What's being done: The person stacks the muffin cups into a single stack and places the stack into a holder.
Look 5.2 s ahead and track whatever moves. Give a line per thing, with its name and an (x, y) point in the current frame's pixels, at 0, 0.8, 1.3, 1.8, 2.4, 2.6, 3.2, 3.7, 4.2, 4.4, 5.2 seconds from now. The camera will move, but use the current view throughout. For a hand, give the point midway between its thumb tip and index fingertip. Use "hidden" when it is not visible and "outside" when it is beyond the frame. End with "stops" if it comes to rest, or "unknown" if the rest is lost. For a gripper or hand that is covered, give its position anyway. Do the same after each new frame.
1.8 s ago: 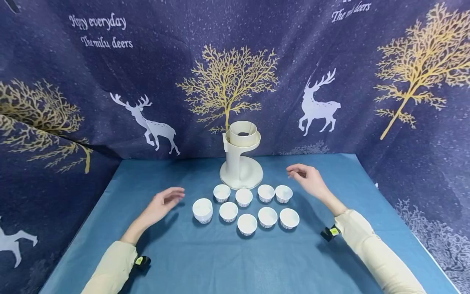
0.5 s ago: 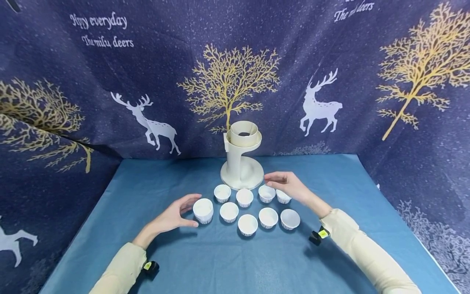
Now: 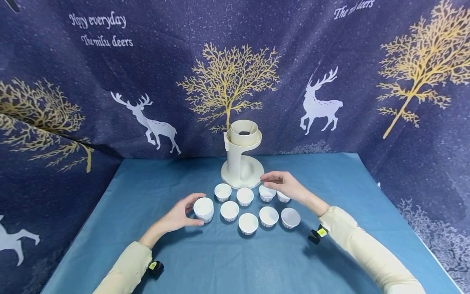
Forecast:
right hand: (262, 181) (253, 183) (245, 186) (239, 185) (232, 184) (231, 185) (229, 187) (227, 187) (222, 190) (220, 191) (218, 186)

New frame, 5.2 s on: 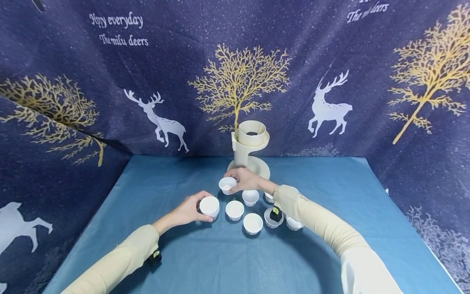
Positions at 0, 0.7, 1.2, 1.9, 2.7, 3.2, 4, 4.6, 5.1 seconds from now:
white fluted muffin cup: (228, 185) (227, 184) (226, 189) (224, 196) (219, 202) (212, 205) (210, 201) (210, 205) (210, 206)
right hand: (225, 185) (225, 185) (223, 188) (221, 197) (215, 205) (209, 206) (206, 202) (207, 206) (208, 209)

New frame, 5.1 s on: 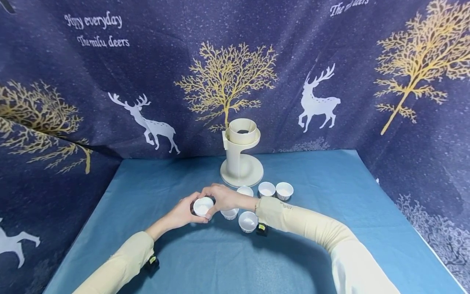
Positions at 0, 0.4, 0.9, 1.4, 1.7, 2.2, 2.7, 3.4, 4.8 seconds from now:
right hand: (201, 210) (202, 210) (203, 205) (216, 194) (221, 188) (233, 180) (238, 180) (241, 188) (243, 196)

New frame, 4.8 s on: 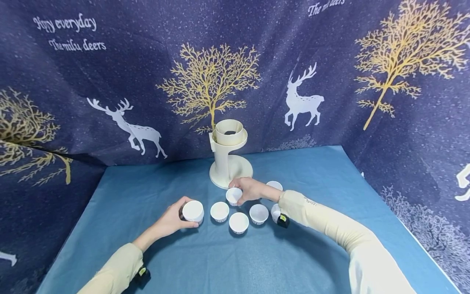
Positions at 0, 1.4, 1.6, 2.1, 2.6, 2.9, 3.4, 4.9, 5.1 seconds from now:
right hand: (232, 198) (227, 195) (226, 195) (224, 196) (224, 195) stops

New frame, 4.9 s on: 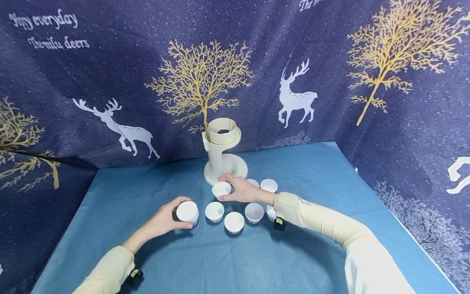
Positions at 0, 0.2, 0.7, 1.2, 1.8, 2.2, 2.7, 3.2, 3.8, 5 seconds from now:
white fluted muffin cup: (222, 190) (221, 190) (219, 192) (217, 194) (215, 196) (214, 198) (212, 199) (212, 197) (210, 199) (199, 206)
right hand: (218, 192) (217, 192) (216, 193) (214, 196) (212, 198) (210, 200) (208, 202) (208, 200) (205, 202) (194, 209)

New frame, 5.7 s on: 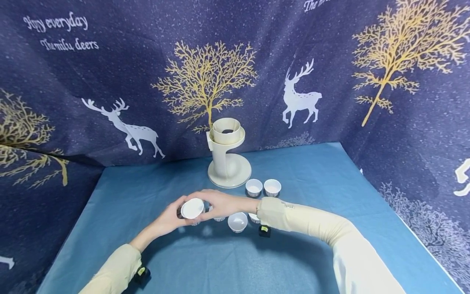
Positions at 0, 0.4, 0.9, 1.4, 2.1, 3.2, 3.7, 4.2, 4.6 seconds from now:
right hand: (190, 211) (187, 209) (184, 209) (184, 210) (188, 211) (196, 197) (203, 198) (209, 200) (213, 207)

